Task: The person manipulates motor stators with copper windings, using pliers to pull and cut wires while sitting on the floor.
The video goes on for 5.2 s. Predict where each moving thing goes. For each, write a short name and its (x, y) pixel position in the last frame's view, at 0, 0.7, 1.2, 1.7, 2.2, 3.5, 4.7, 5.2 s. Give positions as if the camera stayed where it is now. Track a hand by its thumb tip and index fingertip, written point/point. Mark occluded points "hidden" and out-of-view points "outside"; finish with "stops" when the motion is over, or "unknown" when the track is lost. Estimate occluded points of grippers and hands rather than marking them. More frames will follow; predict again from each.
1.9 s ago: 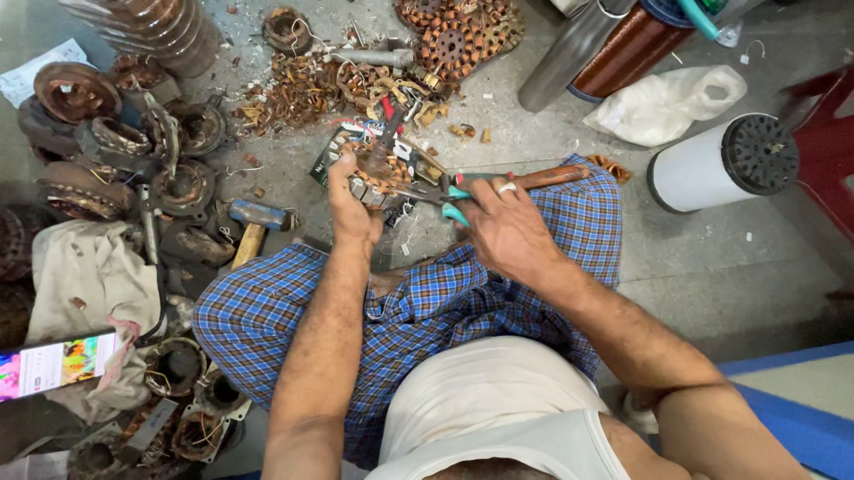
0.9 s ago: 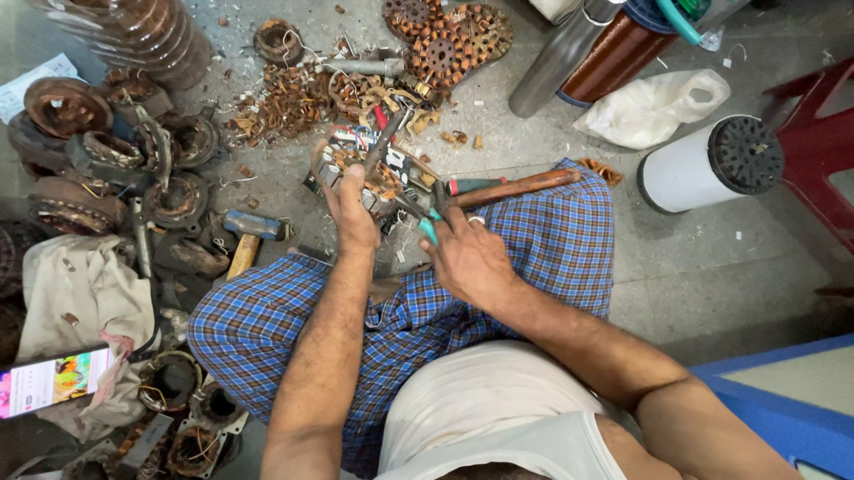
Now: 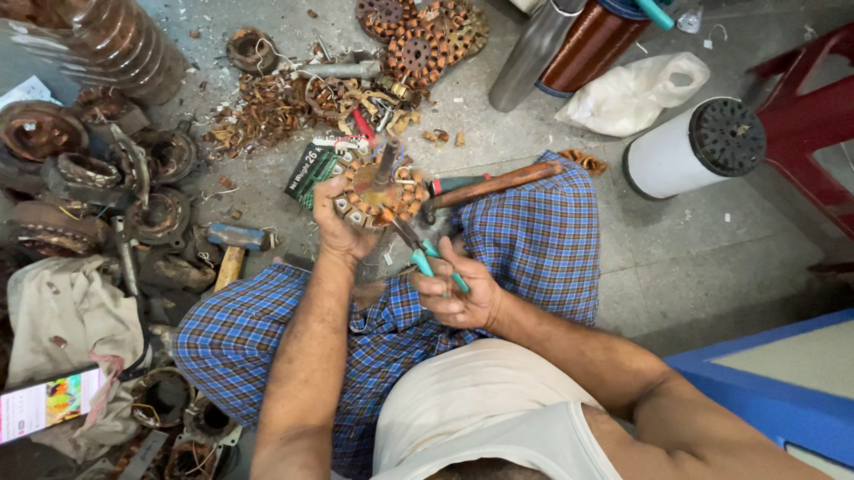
copper-wound stator with shaft: (380, 191) (354, 185) (359, 187) (360, 187) (351, 174) stops
teal-handled pliers: (420, 251) (625, 170) (577, 168) (432, 212) (427, 226) (629, 170) (422, 226) (424, 224)
small copper coil piece: (387, 215) (622, 131) hidden hidden hidden hidden hidden hidden
left hand: (340, 175)/(395, 144) (315, 160)/(340, 155) (313, 165)/(340, 154) (334, 169)/(350, 162) (338, 176)/(309, 144) (289, 165)/(325, 148) (340, 174)/(318, 149) (336, 175)/(311, 147)
right hand: (448, 241)/(440, 271) (619, 188)/(626, 183) (575, 193)/(578, 169) (450, 232)/(447, 210) (424, 252)/(431, 239) (629, 184)/(634, 182) (427, 244)/(433, 233) (426, 246)/(434, 227)

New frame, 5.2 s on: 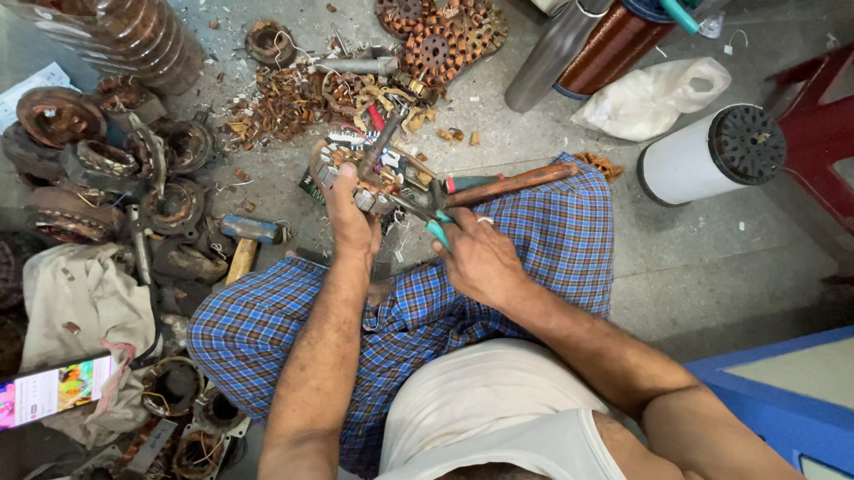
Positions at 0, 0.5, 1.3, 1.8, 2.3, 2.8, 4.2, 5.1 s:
copper-wound stator with shaft: (358, 173) (375, 180) (371, 179) (382, 180) (361, 180) (352, 177) (369, 177) (353, 179)
teal-handled pliers: (434, 221) (432, 234) (435, 226) (436, 232) (604, 166) (650, 178) (436, 216) (647, 177)
small copper coil piece: hidden hidden hidden (398, 201) (609, 118) hidden hidden hidden
left hand: (347, 170)/(322, 140) (356, 175)/(376, 156) (345, 169)/(383, 155) (355, 174)/(383, 161) (316, 165)/(350, 143) (309, 155)/(336, 143) (351, 167)/(366, 154) (312, 161)/(349, 138)
right hand: (436, 244)/(444, 225) (457, 219)/(449, 255) (430, 252)/(421, 243) (446, 225)/(450, 259) (591, 177)/(595, 187) (653, 203)/(657, 191) (429, 233)/(437, 249) (649, 182)/(659, 180)

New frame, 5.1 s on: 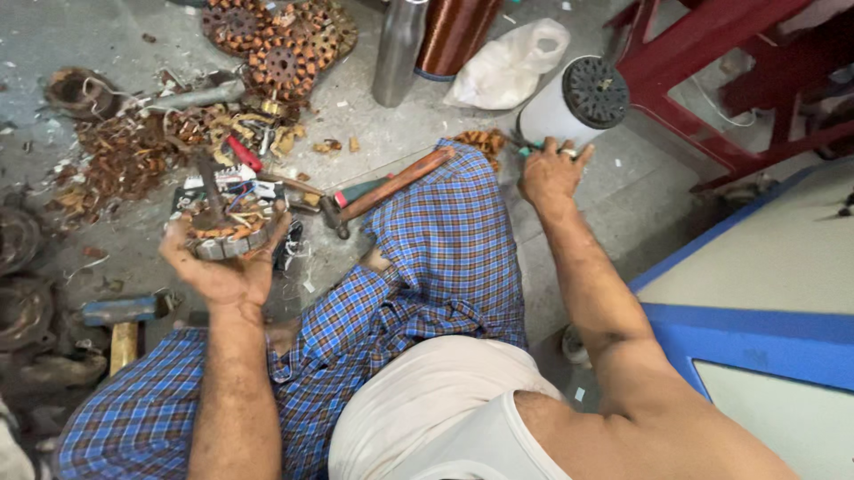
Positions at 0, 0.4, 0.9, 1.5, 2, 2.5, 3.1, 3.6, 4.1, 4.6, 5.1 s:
copper-wound stator with shaft: (227, 232) (246, 224) (237, 217) (274, 197) (271, 187) (270, 180) (208, 260) (235, 228) (226, 233) stops
teal-handled pliers: (527, 149) (380, 212) (325, 250) (331, 243) (305, 265) (328, 272) (482, 153) (521, 157) (304, 254) stops
small copper coil piece: hidden hidden hidden hidden (286, 216) (300, 210) (470, 131) hidden hidden hidden hidden
left hand: (167, 229)/(211, 189) (187, 223)/(220, 196) (212, 215)/(240, 200) (247, 199)/(253, 176) (225, 182)/(267, 162) (240, 178)/(264, 152) (150, 255)/(195, 233) (165, 234)/(214, 198) (155, 238)/(203, 197) (163, 238)/(209, 200) (184, 237)/(215, 203)
right hand: (531, 154)/(538, 150) (416, 226)/(389, 204) (341, 267)/(350, 254) (341, 231)/(345, 253) (342, 234)/(341, 259) (365, 244)/(359, 262) (493, 172)/(493, 154) (526, 178)/(522, 156) (356, 266)/(329, 242) (355, 266)/(334, 240) (329, 279)/(335, 258)

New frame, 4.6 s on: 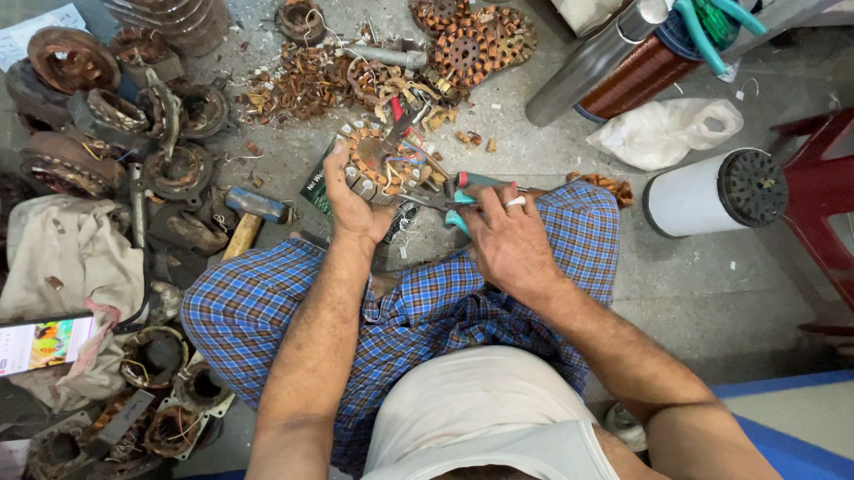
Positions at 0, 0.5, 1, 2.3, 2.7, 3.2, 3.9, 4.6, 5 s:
copper-wound stator with shaft: (382, 160) (376, 164) (377, 166) (382, 166) (393, 172) (381, 162) (357, 155) (388, 144) (378, 174)
teal-handled pliers: (451, 208) (444, 212) (511, 205) (627, 225) (609, 235) stops
small copper coil piece: hidden (399, 185) (515, 144) hidden hidden hidden hidden hidden hidden
left hand: (337, 145)/(378, 130) (348, 152)/(377, 135) (329, 155)/(377, 132) (335, 151)/(377, 135) (351, 155)/(390, 134) (342, 152)/(382, 129) (300, 147)/(348, 124) (345, 141)/(342, 132) (338, 158)/(348, 153)
right hand: (476, 241)/(467, 210) (445, 243)/(454, 227) (515, 217)/(492, 224) (631, 244)/(639, 226) (464, 203)/(467, 167) (484, 188)/(476, 195) outside (418, 152)/(416, 117) (408, 172)/(397, 130)

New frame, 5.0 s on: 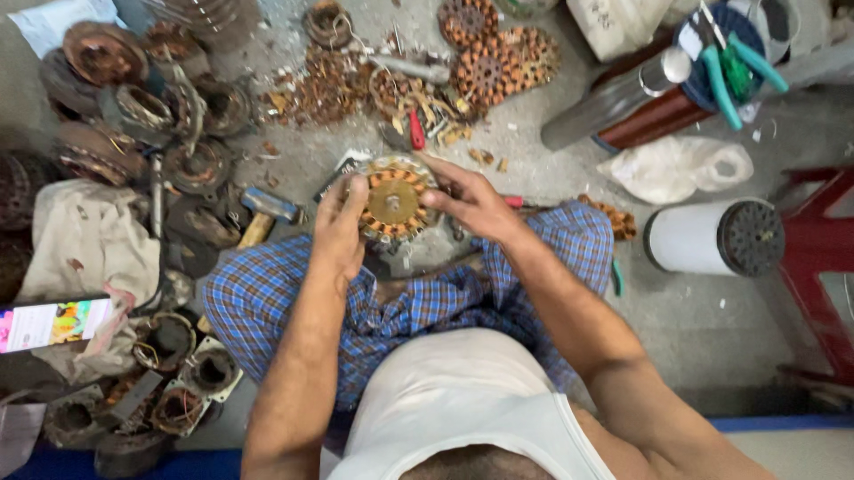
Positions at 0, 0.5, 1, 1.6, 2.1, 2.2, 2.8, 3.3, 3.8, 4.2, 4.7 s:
copper-wound stator with shaft: (394, 199) (344, 191) (361, 196) (380, 203) (379, 214) (380, 215) (383, 218) (378, 215) (385, 202) (375, 206) (384, 215)
rusty metal cutting pliers: (396, 139) (396, 139) (407, 166) (411, 254) (442, 271) (445, 269) (432, 267) (427, 260) (439, 254) (423, 243) (459, 258)
left hand: (356, 181)/(365, 174) (300, 187)/(315, 174) (305, 185)/(324, 176) (344, 189)/(354, 184) (377, 207)/(377, 192) (382, 209)/(383, 195) (387, 210)/(385, 195) (382, 205)/(379, 190) (373, 223)/(366, 193) (327, 197)/(348, 198) (350, 209)/(362, 193)
right hand: (424, 201)/(417, 156) (487, 209)/(489, 203) (426, 195)/(433, 174) (444, 275)/(416, 246) (463, 263)/(428, 261) (466, 260)/(434, 262) (463, 267)/(438, 262) (450, 269)/(443, 255) (439, 277)/(445, 292) (428, 267)/(429, 268) (473, 261)/(427, 269)

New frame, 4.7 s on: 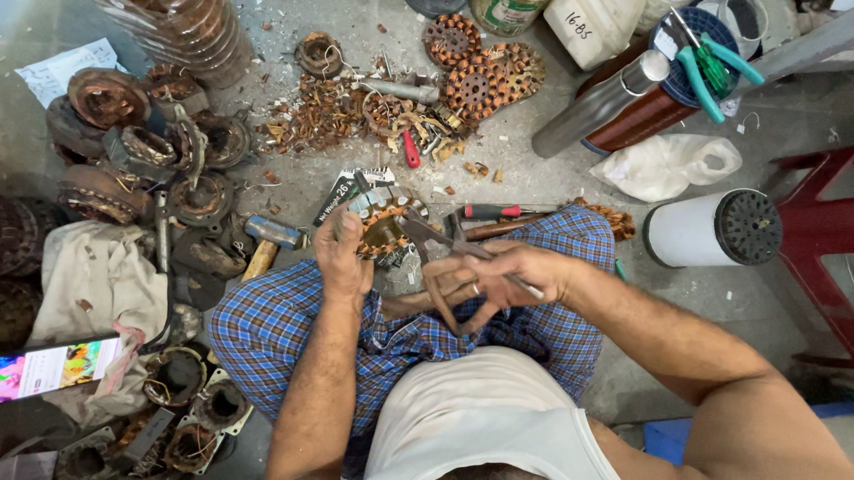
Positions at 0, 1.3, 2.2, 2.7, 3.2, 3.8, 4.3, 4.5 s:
copper-wound stator with shaft: (383, 224) (386, 216) (391, 227) (375, 210) (375, 212) (339, 264) stops
rusty metal cutting pliers: (447, 251) (434, 246) (454, 256) (439, 208) (442, 205) (444, 194) stops
left hand: (348, 220)/(360, 204) (351, 203)/(363, 207) (399, 218)/(394, 201) (364, 185)/(365, 180) (381, 184)/(343, 175) (67, 360)/outside (71, 354)/outside (70, 357)/outside
right hand: (472, 262)/(427, 274) (442, 273)/(430, 265) (469, 278)/(461, 270) (443, 232)/(456, 221) (449, 214)/(444, 222) (451, 209)/(439, 214) stops

